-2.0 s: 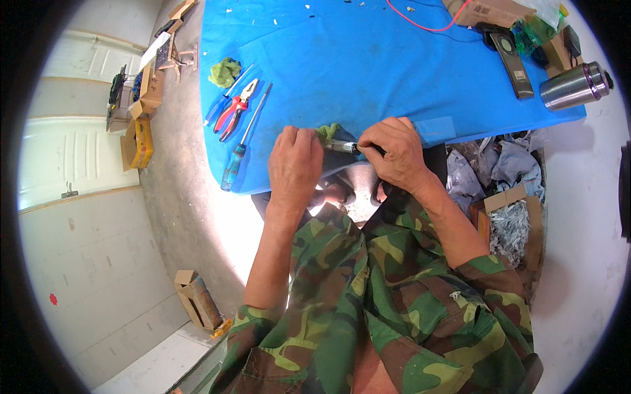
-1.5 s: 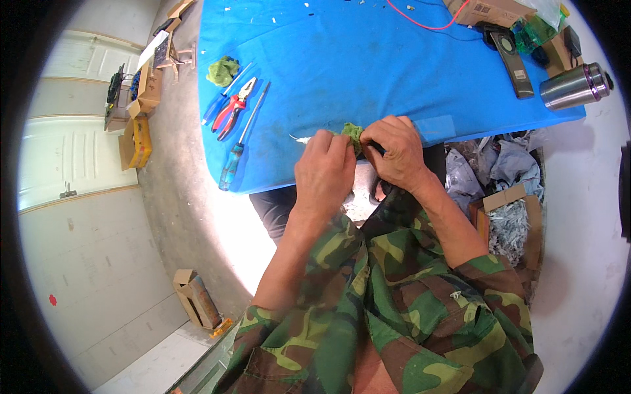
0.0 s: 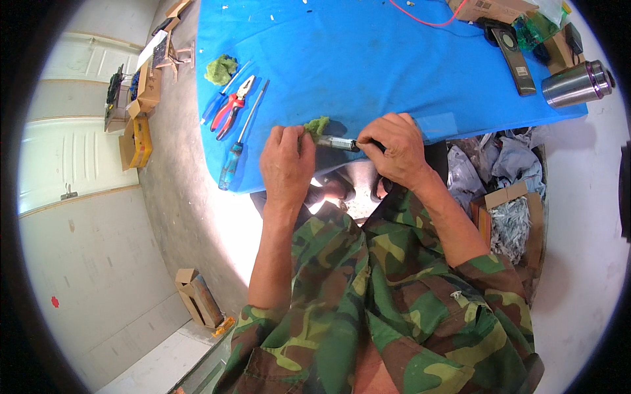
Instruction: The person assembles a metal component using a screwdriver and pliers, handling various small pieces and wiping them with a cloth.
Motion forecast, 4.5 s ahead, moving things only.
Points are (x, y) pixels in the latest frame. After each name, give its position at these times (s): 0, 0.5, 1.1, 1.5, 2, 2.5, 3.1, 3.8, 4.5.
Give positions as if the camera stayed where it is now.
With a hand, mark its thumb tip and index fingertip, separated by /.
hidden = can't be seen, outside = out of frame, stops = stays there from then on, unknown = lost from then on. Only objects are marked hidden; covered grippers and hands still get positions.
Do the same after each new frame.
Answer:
silver metal hinge component: (337, 143) (295, 135) (304, 138) (340, 144) (339, 143) (337, 143) (304, 137) (333, 138) (336, 137)
larger green cloth: (314, 128) (346, 134) (352, 134) (329, 130) (326, 130) (326, 129) (349, 137) (313, 125) (321, 122)
left hand: (306, 136)/(302, 134) (334, 144)/(331, 138) (342, 145)/(340, 140) (319, 140)/(315, 136) (315, 139)/(311, 136) (316, 138)/(311, 137) (336, 147)/(333, 143) (301, 131)/(296, 128) (312, 128)/(307, 127)

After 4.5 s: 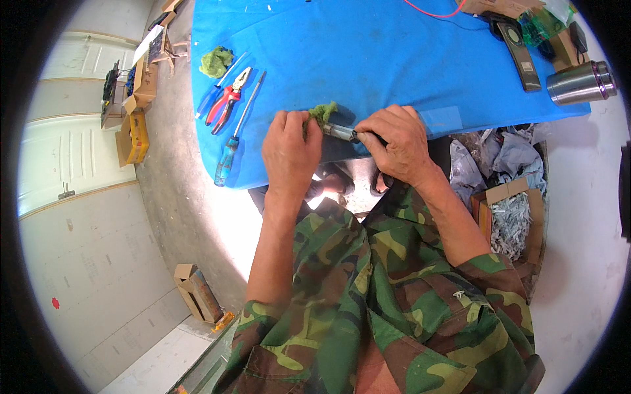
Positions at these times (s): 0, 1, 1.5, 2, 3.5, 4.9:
silver metal hinge component: (335, 130) (335, 130) (322, 123) (339, 131) (322, 113) (334, 126)
larger green cloth: (320, 114) (323, 113) (356, 130) (326, 113) (357, 122) (318, 110)
left hand: (311, 121)/(306, 119) (311, 119)/(307, 118) (347, 142)/(343, 137) (312, 119)/(308, 118) (344, 132)/(342, 126) (303, 118)/(300, 111)
right hand: (365, 135)/(365, 129) (361, 142)/(364, 136) (366, 142)/(370, 135) (361, 141)/(363, 135) (365, 142)/(367, 138) (357, 142)/(361, 142)

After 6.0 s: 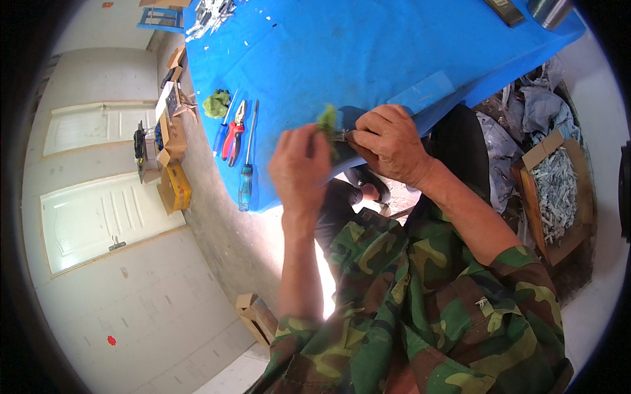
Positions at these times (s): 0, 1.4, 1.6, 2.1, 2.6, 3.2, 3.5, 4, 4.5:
silver metal hinge component: (340, 136) (331, 137) (328, 137) (328, 138) (323, 137) (329, 133) (296, 135) (326, 134) (332, 133)
larger green cloth: (326, 123) (317, 125) (309, 125) (314, 124) (295, 127) (307, 122) (331, 122) (299, 128) (313, 123)
left hand: (316, 135)/(311, 127) (302, 132)/(300, 129) (297, 134)/(293, 129) (301, 132)/(299, 131) (291, 137)/(289, 134) (303, 136)/(299, 132) (329, 136)/(327, 132) (290, 137)/(287, 133) (308, 133)/(306, 131)

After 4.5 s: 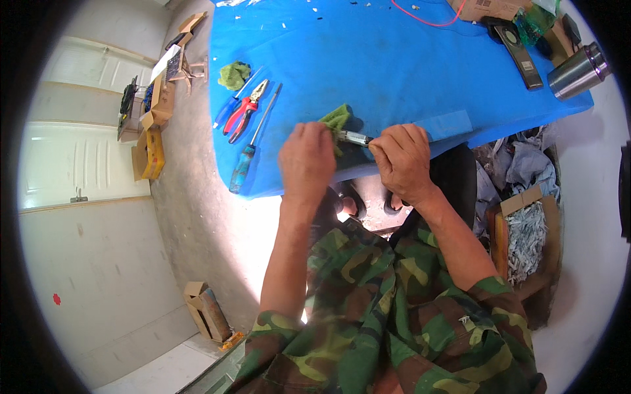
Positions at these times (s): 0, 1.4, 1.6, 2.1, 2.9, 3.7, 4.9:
silver metal hinge component: (349, 137) (411, 101) (431, 118) (489, 162) (466, 169) (501, 175) (450, 217)
larger green cloth: (335, 122) (300, 120) (300, 120) (272, 81) (286, 76) stops
left hand: (325, 131)/(323, 128) (377, 171)/(370, 163) (347, 146)/(342, 140) (266, 89)/(256, 73) (398, 129)/(379, 121) (493, 178)/(491, 161) (411, 241)/(406, 224)
right hand: (373, 146)/(378, 147) (417, 141)/(394, 127) (438, 158)/(422, 147) (498, 191)/(490, 186) (483, 195)/(472, 191) (527, 190)/(519, 177) (428, 254)/(431, 209)

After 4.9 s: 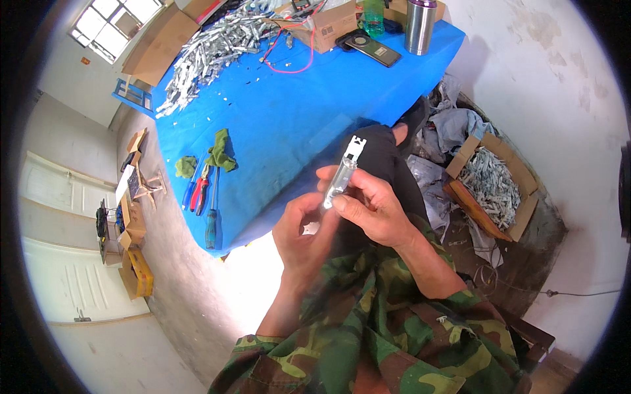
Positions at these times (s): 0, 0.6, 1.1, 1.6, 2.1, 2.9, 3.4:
silver metal hinge component: (343, 173) (322, 178) (317, 181) (311, 190) (306, 188) (302, 185) (301, 179)
left hand: (334, 209)/(320, 197) (324, 208)/(311, 202) (318, 207)/(309, 203) (309, 214)/(302, 211) (304, 208)/(308, 207) (221, 227)/(205, 227) (211, 236)/(204, 230)
right hand: (335, 200)/(322, 173) (321, 191)/(310, 174) (317, 191)/(306, 178) (313, 203)/(301, 187) (308, 202)/(300, 186) (305, 196)/(300, 193) (305, 187)/(300, 192)

